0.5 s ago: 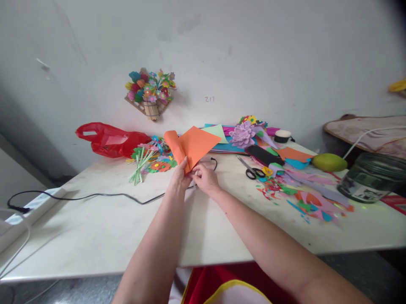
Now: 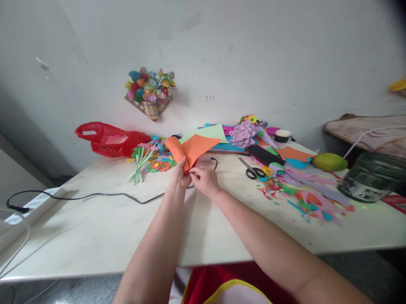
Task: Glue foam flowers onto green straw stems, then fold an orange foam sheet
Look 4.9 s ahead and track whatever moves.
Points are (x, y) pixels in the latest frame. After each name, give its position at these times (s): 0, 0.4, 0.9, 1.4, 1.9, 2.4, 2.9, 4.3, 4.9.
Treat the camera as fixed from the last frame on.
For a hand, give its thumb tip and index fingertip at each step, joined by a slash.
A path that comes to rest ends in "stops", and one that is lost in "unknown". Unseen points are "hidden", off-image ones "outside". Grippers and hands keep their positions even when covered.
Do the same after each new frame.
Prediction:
left hand: (186, 158)/(189, 156) (186, 159)/(188, 157) (189, 159)/(191, 158) (184, 154)/(192, 156) (180, 157)/(189, 153) (183, 157)/(190, 155) (185, 159)/(193, 156) (174, 159)/(188, 152) (174, 156)/(185, 153)

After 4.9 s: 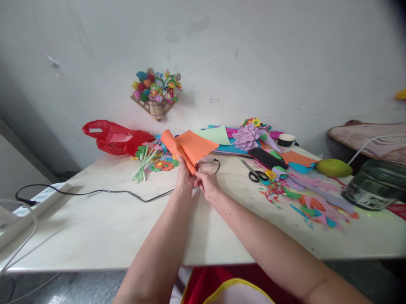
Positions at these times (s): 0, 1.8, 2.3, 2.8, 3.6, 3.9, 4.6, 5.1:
large orange foam sheet: (190, 149) (205, 142) (201, 138) (200, 149) (197, 156) (208, 154) stops
left hand: (179, 156)/(189, 153) (193, 166)/(188, 163) unknown
right hand: (196, 173)/(196, 177) (208, 163)/(208, 173) (211, 162)/(209, 171) (216, 159)/(216, 169) (216, 156)/(208, 156) (224, 154)/(226, 149) (203, 172)/(203, 176) (202, 170)/(202, 174)

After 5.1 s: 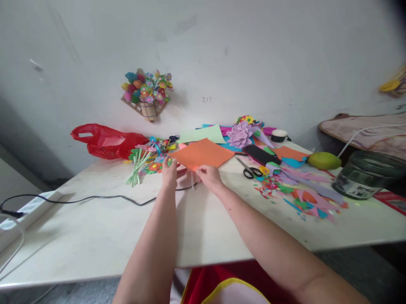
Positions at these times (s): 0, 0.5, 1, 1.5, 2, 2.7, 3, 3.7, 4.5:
large orange foam sheet: (202, 155) (199, 153) (179, 143) (187, 152) stops
left hand: (178, 159)/(171, 156) (175, 157)/(177, 161) (171, 155)/(170, 151) (186, 161)/(183, 157) (195, 169)/(199, 166) (194, 170)/(199, 165) (195, 169)/(200, 166) (195, 168)/(199, 167) (196, 170)/(199, 169)

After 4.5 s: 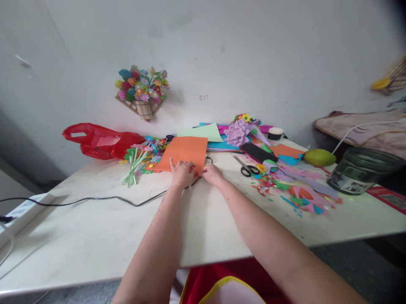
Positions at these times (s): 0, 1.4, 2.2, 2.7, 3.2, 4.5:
large orange foam sheet: (185, 154) (186, 154) (192, 151) stops
left hand: (194, 168)/(196, 168) (196, 169)/(198, 165) (189, 157)/(190, 164) (190, 160)/(195, 159) (187, 158)/(192, 155) (188, 159)/(186, 152)
right hand: (199, 175)/(199, 176) (200, 172)/(201, 174) (198, 166)/(200, 170) (196, 169)/(195, 162) (196, 169)/(199, 174) (196, 165)/(199, 170)

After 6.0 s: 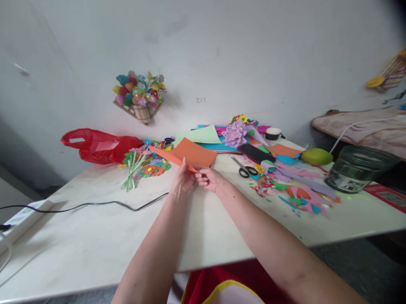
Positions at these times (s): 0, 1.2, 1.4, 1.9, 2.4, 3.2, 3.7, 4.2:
large orange foam sheet: (189, 155) (189, 157) (190, 155) (198, 158) (199, 155) (192, 164) stops
left hand: (185, 159)/(190, 155) (156, 159)/(168, 155) (155, 157)/(162, 157) (166, 157)/(172, 159) (183, 160)/(186, 159) (182, 168)/(174, 173) (179, 161)/(176, 169) (180, 165)/(178, 169)
right hand: (197, 173)/(194, 168) (197, 167)/(203, 171) (204, 165)/(209, 169) (212, 168)/(217, 172) (217, 164)/(220, 168) (216, 170)/(220, 173) stops

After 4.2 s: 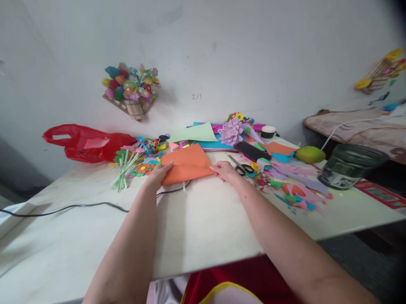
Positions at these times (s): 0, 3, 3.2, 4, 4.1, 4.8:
large orange foam sheet: (187, 165) (189, 163) (189, 162) (191, 159) (191, 159) (190, 153)
left hand: (175, 163)/(173, 168) (175, 158)/(176, 161) (171, 157)/(171, 162) (171, 156)/(169, 164) (171, 156)/(168, 165) (202, 158)/(203, 171)
right hand: (210, 168)/(215, 172) (212, 165)/(216, 168) (210, 165)/(214, 168) (214, 161)/(216, 164) (214, 162)/(216, 165) (217, 157)/(219, 160)

